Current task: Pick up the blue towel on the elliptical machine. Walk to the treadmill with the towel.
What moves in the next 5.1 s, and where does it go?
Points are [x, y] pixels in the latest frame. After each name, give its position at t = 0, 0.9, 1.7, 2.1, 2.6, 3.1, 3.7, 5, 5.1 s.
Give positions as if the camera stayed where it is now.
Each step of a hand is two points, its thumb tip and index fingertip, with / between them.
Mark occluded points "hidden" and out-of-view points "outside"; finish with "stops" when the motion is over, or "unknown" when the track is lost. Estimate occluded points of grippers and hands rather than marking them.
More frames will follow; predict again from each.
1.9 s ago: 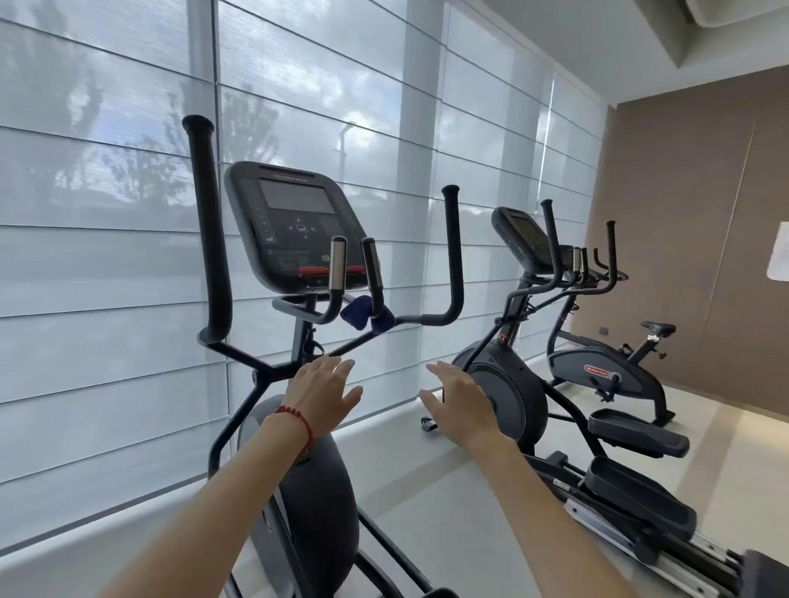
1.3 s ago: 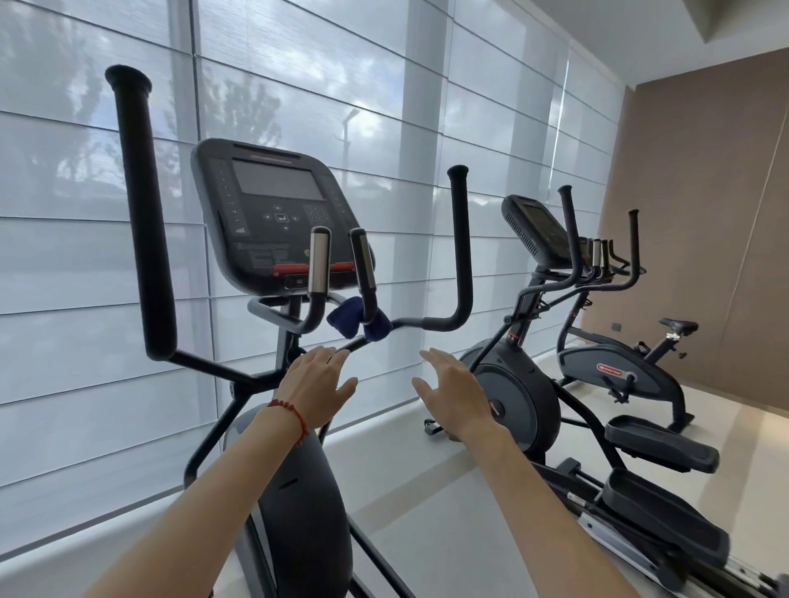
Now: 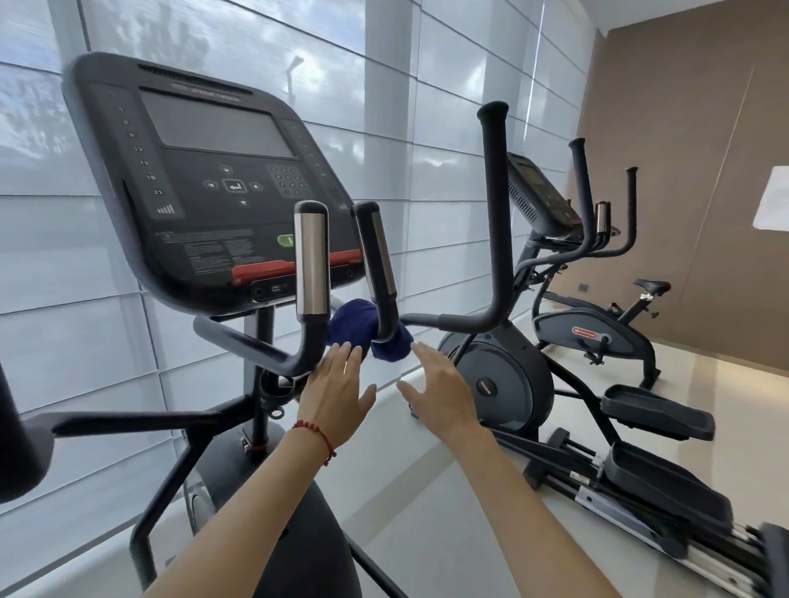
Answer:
blue towel: [364, 328] [364, 326] [367, 326] [366, 323] [357, 344] [373, 494] [380, 550] outside outside
left hand: [366, 403]/[352, 362] [364, 361]/[357, 322] [355, 356]/[354, 326] [348, 369]/[349, 342] [344, 409]/[350, 378] [353, 492]/[363, 438] [360, 555]/[368, 500] outside outside
right hand: [397, 376]/[412, 336] [393, 356]/[403, 322] [398, 370]/[406, 333] [402, 390]/[408, 351] [402, 397]/[407, 360] [405, 447]/[409, 401] [367, 543]/[374, 475] outside outside

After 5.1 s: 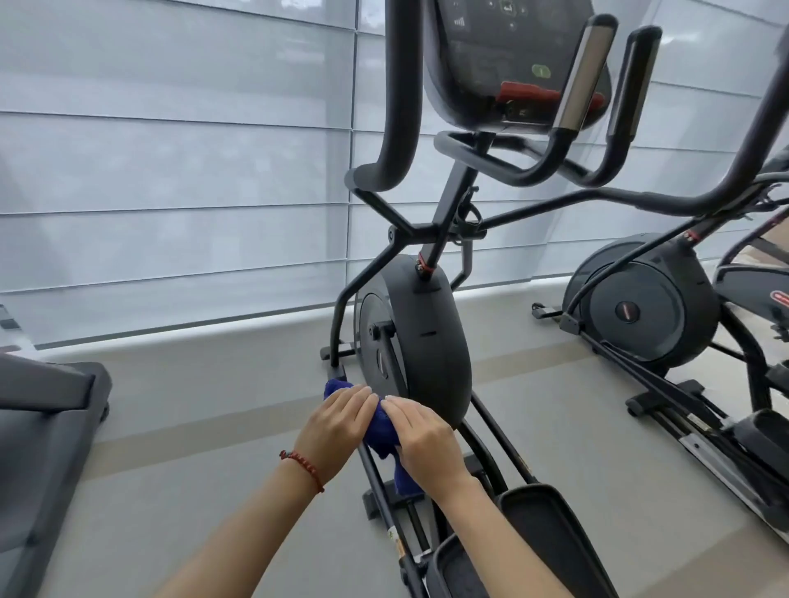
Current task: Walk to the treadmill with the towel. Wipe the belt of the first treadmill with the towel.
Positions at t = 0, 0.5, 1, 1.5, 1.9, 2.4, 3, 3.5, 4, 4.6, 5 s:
blue towel: [380, 432] [314, 510] [240, 575] outside outside outside hidden hidden hidden hidden hidden
left hand: [364, 429]/[376, 399] [304, 487]/[315, 466] outside/[215, 559] outside outside unknown
right hand: [386, 429]/[383, 404] [314, 502]/[314, 463] [263, 553]/[232, 545] outside outside outside unknown

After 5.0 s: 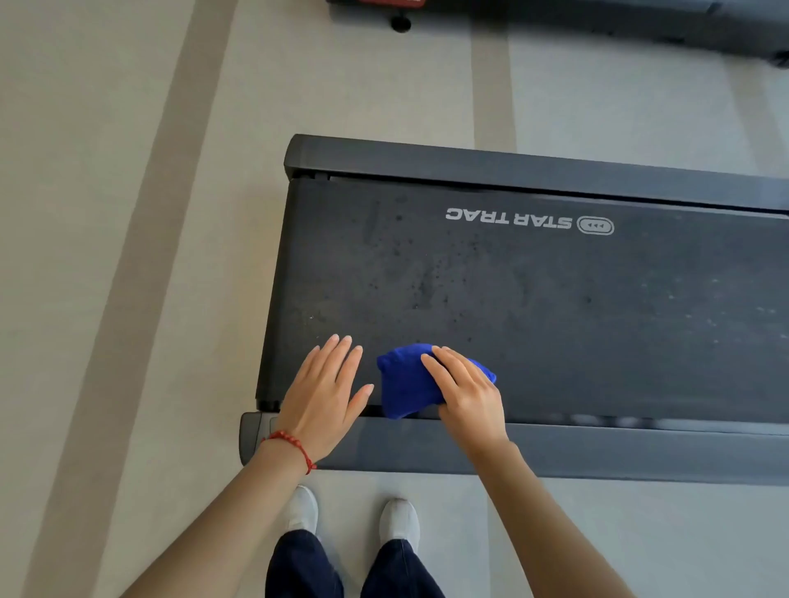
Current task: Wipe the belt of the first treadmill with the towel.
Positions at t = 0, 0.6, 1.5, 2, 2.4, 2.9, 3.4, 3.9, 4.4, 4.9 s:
blue towel: [424, 381] [371, 365] [392, 360] [397, 358] [391, 356] [384, 375] [381, 364] [379, 320] [377, 333] [378, 371]
left hand: [369, 369]/[347, 362] [331, 360]/[323, 354] [349, 375]/[342, 357] [351, 364]/[340, 348] [343, 376]/[330, 362] [334, 387]/[322, 374] [334, 388]/[325, 368] stops
right hand: [457, 386]/[429, 358] [395, 368]/[381, 347] [407, 374]/[393, 356] [394, 364]/[390, 351] [373, 374]/[377, 348] [372, 392]/[369, 371] [376, 377]/[356, 358] [367, 328]/[356, 307] [368, 349]/[355, 329] [376, 386]/[357, 370]

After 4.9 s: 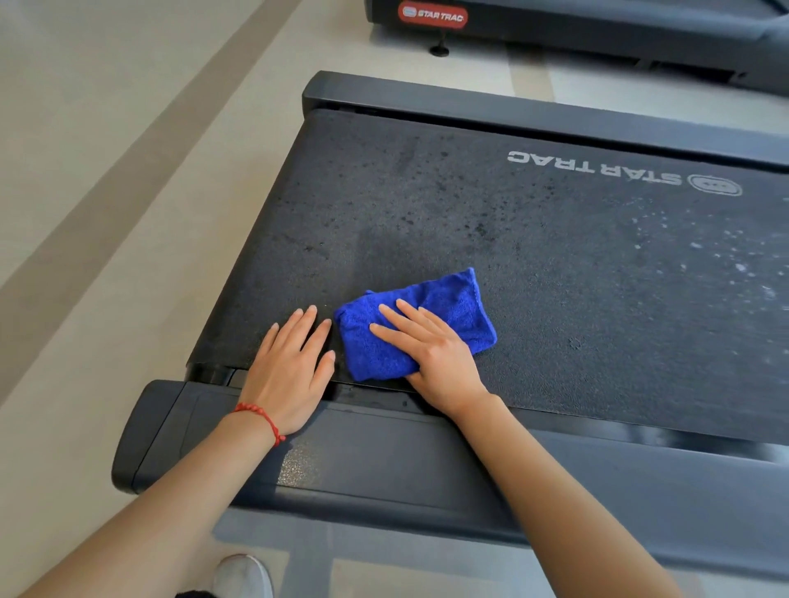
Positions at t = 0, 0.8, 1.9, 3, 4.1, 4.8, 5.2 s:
blue towel: [414, 325] [512, 346] [506, 250] [524, 350] [580, 340] [577, 259] [582, 283]
left hand: [330, 346]/[323, 322] [395, 350]/[384, 328] [408, 344]/[397, 320] [427, 357]/[414, 341] [481, 376]/[467, 356] stops
right hand: [409, 354]/[375, 324] [497, 377]/[473, 335] [495, 263]/[475, 226] [524, 388]/[483, 342] [576, 361]/[539, 319] [567, 271]/[547, 234] [566, 304]/[545, 267]

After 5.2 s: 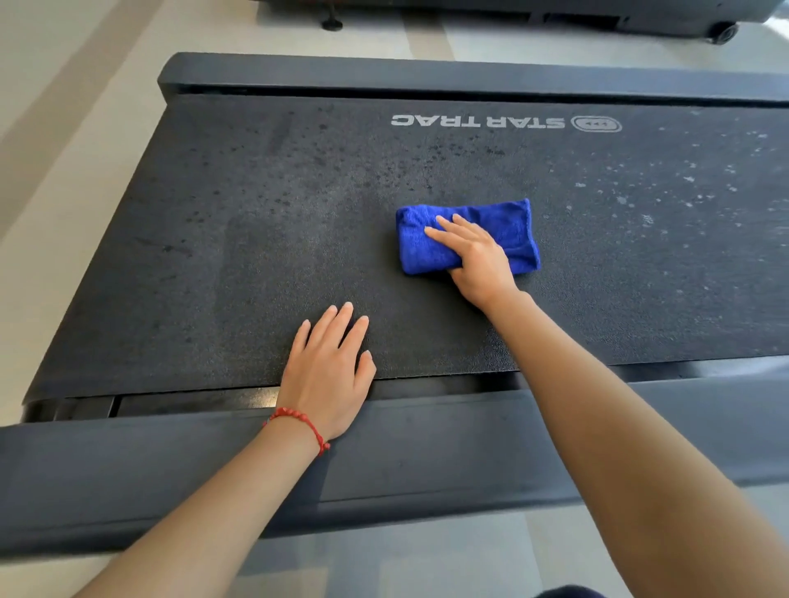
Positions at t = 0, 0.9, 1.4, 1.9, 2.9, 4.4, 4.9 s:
blue towel: [469, 238] [510, 339] [548, 331] [545, 330] [552, 325] [542, 199] [553, 239]
left hand: [364, 352]/[357, 332] [378, 340]/[368, 303] [475, 339]/[464, 292] [465, 358]/[446, 334] [471, 344]/[452, 316] stops
right hand: [458, 263]/[431, 228] [518, 368]/[467, 331] [561, 367]/[511, 310] [554, 365]/[510, 306] [549, 343]/[512, 300] [533, 207]/[513, 175] [550, 262]/[518, 224]

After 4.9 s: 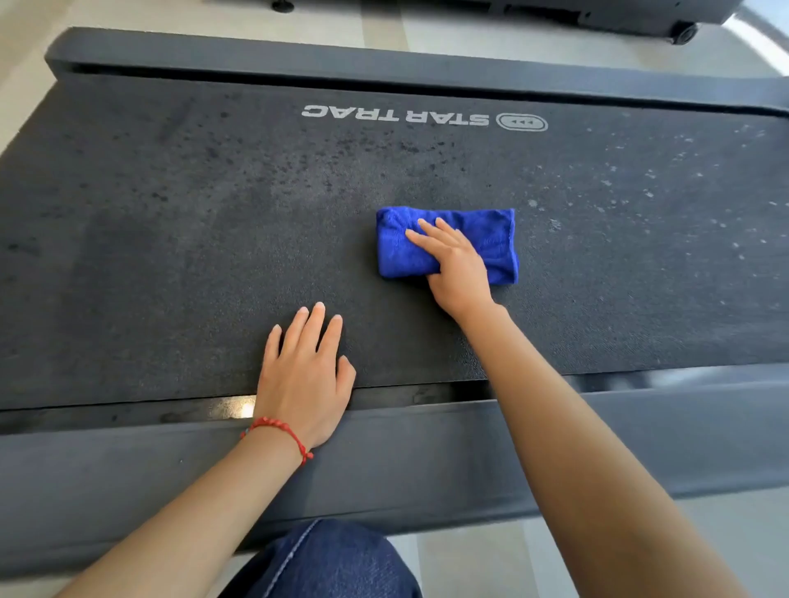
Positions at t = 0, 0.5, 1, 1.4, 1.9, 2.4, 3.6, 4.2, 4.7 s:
blue towel: [446, 244] [455, 328] [472, 343] [564, 341] [565, 341] [561, 341] [542, 233] [547, 230] [577, 318]
left hand: [340, 355]/[331, 332] [343, 359]/[332, 334] [345, 370]/[340, 333] [431, 381]/[420, 350] [465, 360]/[451, 320] [477, 363]/[445, 336] [467, 363]/[444, 338] [467, 362]/[444, 339] [464, 370]/[444, 341]
right hand: [444, 268]/[411, 227] [455, 363]/[413, 315] [490, 373]/[431, 325] [575, 371]/[519, 315] [559, 361]/[524, 312] [556, 356]/[522, 312] [536, 245]/[510, 210] [539, 248]/[511, 212] [576, 345]/[537, 302]

